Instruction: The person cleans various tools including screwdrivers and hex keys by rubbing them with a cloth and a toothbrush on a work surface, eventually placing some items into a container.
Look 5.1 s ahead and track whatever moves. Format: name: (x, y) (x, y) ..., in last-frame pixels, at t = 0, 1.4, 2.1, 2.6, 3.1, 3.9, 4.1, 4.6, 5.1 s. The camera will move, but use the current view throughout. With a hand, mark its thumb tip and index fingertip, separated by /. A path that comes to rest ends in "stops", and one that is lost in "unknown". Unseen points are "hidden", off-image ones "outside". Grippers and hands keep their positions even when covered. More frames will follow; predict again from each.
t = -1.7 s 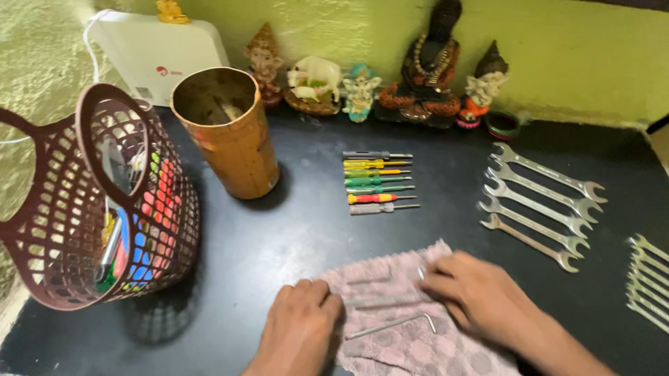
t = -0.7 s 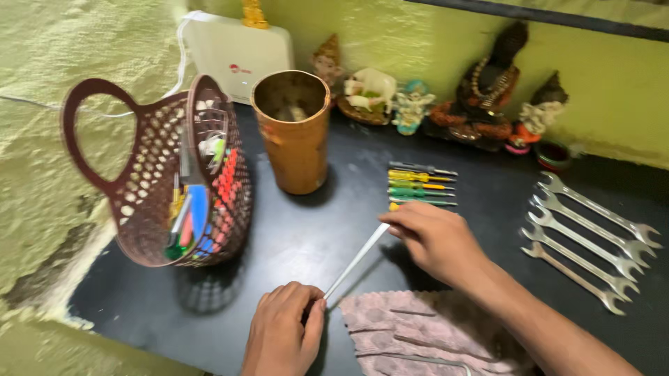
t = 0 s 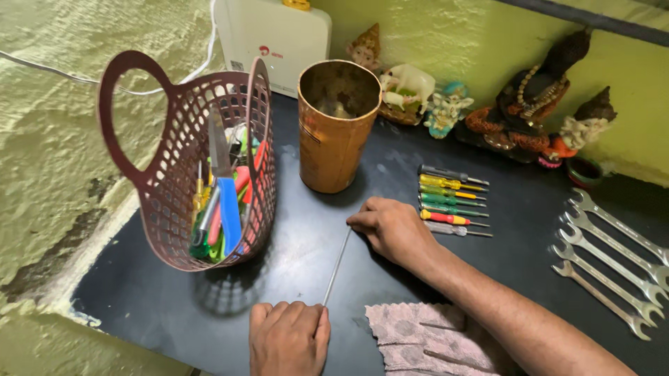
long dark hex key: (460, 363) (486, 367) (365, 274) (360, 281) (353, 277) (349, 273) stops
medium silver hex key: (423, 372) (423, 372) (423, 372) (423, 372) (423, 372) (423, 372) outside outside (477, 370)
left hand: (326, 313)/(317, 317) (427, 368)/(423, 362) (351, 337)/(354, 319) (345, 330)/(346, 326) (341, 334)/(341, 311) (393, 362)/(390, 353) outside outside outside
right hand: (357, 228)/(349, 223) (549, 375)/(536, 355) (392, 239)/(375, 228) (388, 252)/(371, 242) (376, 244)/(370, 227) (479, 328)/(484, 324) outside outside outside/(535, 375)

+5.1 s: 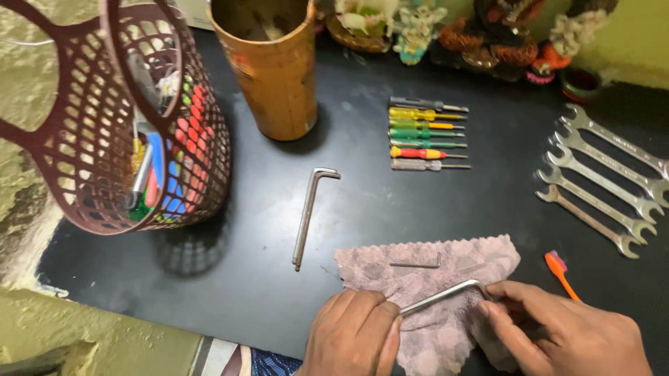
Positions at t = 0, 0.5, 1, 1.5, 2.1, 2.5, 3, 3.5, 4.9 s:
medium silver hex key: (441, 297) (359, 243) (318, 225) (314, 214) stops
small dark hex key: (415, 265) (415, 265) (415, 265) (415, 265) (420, 271) (424, 274) (419, 272) (350, 221) (317, 197)
pink dotted cloth: (431, 295) (431, 295) (431, 295) (431, 295) (431, 295) (431, 311) (393, 305) stops
left hand: (395, 324)/(392, 312) (339, 293)/(336, 284) (322, 278)/(316, 273) (310, 278)/(312, 251) (305, 276)/(306, 253) (389, 300)/(394, 290) (381, 284)/(387, 274) (319, 259)/(314, 234) (341, 269)/(309, 200)
right hand: (495, 315)/(502, 293) (397, 230)/(393, 217) (333, 199)/(334, 191) (326, 183)/(326, 160) (388, 235)/(388, 220) (498, 355)/(463, 322) (444, 287)/(426, 266) (363, 215)/(362, 202) (346, 193)/(327, 177)

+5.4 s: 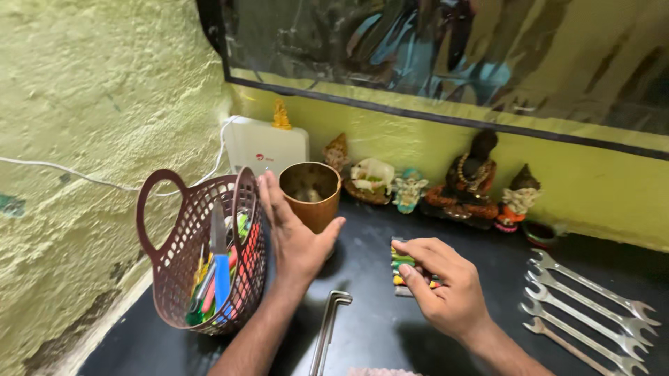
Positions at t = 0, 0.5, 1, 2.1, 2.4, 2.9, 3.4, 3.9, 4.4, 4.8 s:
pink dotted cloth: (382, 372) (382, 372) outside outside stops
orange tin can: (310, 203) (345, 218) (421, 327) (438, 340) (444, 342) (439, 328) (421, 305) (394, 286) (382, 276) (371, 278)
left hand: (340, 219)/(265, 172) (361, 242)/(307, 190) (421, 353)/(398, 285) outside outside outside outside (399, 367)/(459, 364) (393, 359)/(454, 354) (385, 369)/(447, 370)
right hand: (405, 268)/(397, 242) (487, 358)/(474, 336) (469, 369)/(449, 347) outside outside outside outside outside outside outside

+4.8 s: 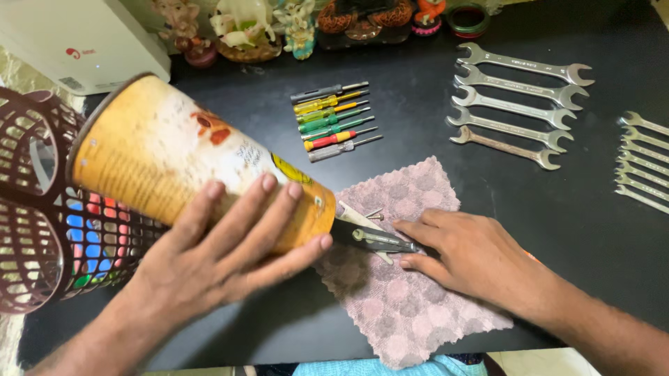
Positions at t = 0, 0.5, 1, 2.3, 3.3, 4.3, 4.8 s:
orange tin can: (204, 169) (216, 174) (271, 195) (314, 184) (358, 208) (297, 198) (263, 198)
black flat tool with holes: (371, 239) (371, 239) (371, 239) (425, 233) hidden (388, 238) (367, 241)
flat silver spanner: (368, 232) (368, 232) (368, 232) hidden hidden (371, 254) (367, 258)
left hand: (272, 253)/(328, 233) (259, 235)/(299, 221) (321, 258)/(366, 240) (354, 254)/(401, 240) (409, 286)/(468, 259) (338, 258)/(375, 242) (302, 231)/(231, 188)
right hand: (404, 265)/(392, 222) (308, 250)/(315, 243) (426, 219)/(413, 207) (421, 270)/(415, 252) (401, 264)/(390, 252) (404, 286)/(402, 266) (391, 277)/(390, 261)

